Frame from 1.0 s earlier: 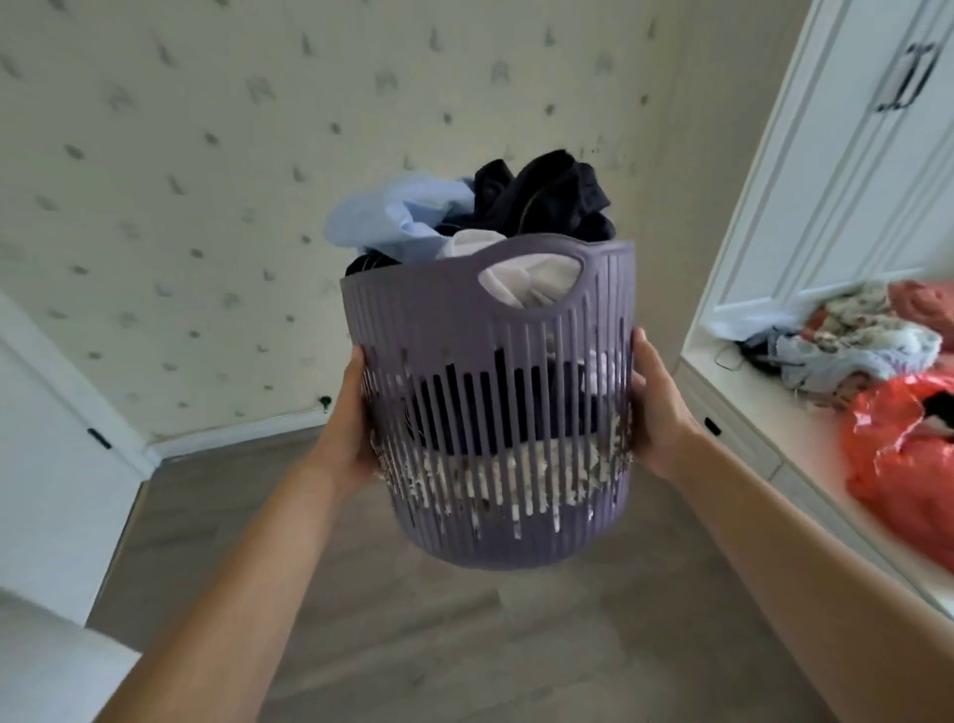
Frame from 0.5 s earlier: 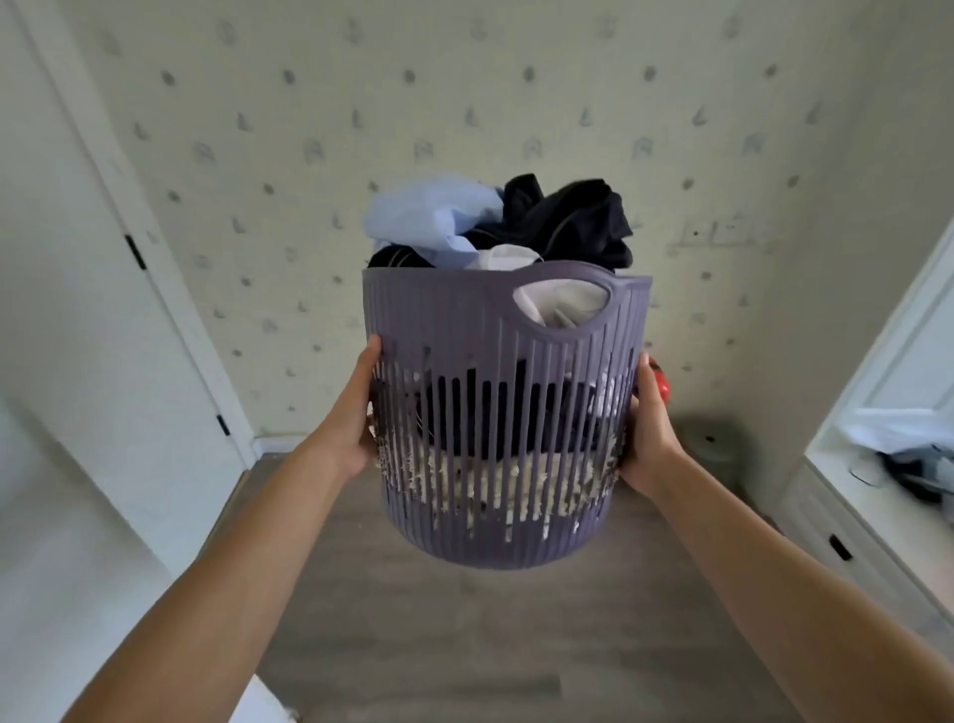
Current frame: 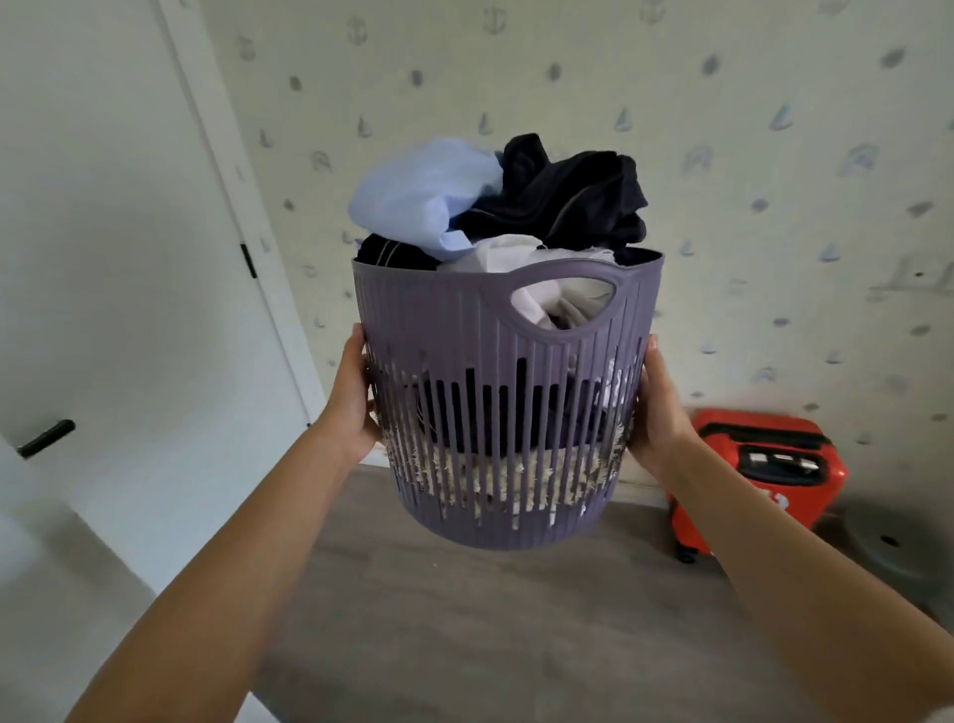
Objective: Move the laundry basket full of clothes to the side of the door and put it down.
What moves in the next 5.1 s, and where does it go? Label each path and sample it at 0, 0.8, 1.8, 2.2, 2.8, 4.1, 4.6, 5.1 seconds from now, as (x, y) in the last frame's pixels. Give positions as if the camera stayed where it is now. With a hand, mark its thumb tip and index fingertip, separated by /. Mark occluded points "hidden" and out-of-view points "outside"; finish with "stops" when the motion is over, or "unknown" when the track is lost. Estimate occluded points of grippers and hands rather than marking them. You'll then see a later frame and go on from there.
purple laundry basket full of clothes: (505, 376) (385, 306) (359, 437) (358, 466) (364, 471) (352, 448) stops
left hand: (361, 322)/(404, 343) (304, 307)/(325, 308) (309, 455)/(318, 451) (317, 484)/(328, 477) (322, 496)/(331, 495) (337, 461)/(314, 463) (361, 475)/(357, 458) (358, 469)/(354, 463)
right hand: (646, 337)/(586, 353) (448, 266)/(427, 281) (399, 416)/(385, 420) (398, 445)/(385, 450) (402, 471)/(399, 474) (383, 442)/(384, 440) (375, 471)/(361, 451) (374, 464)/(366, 458)

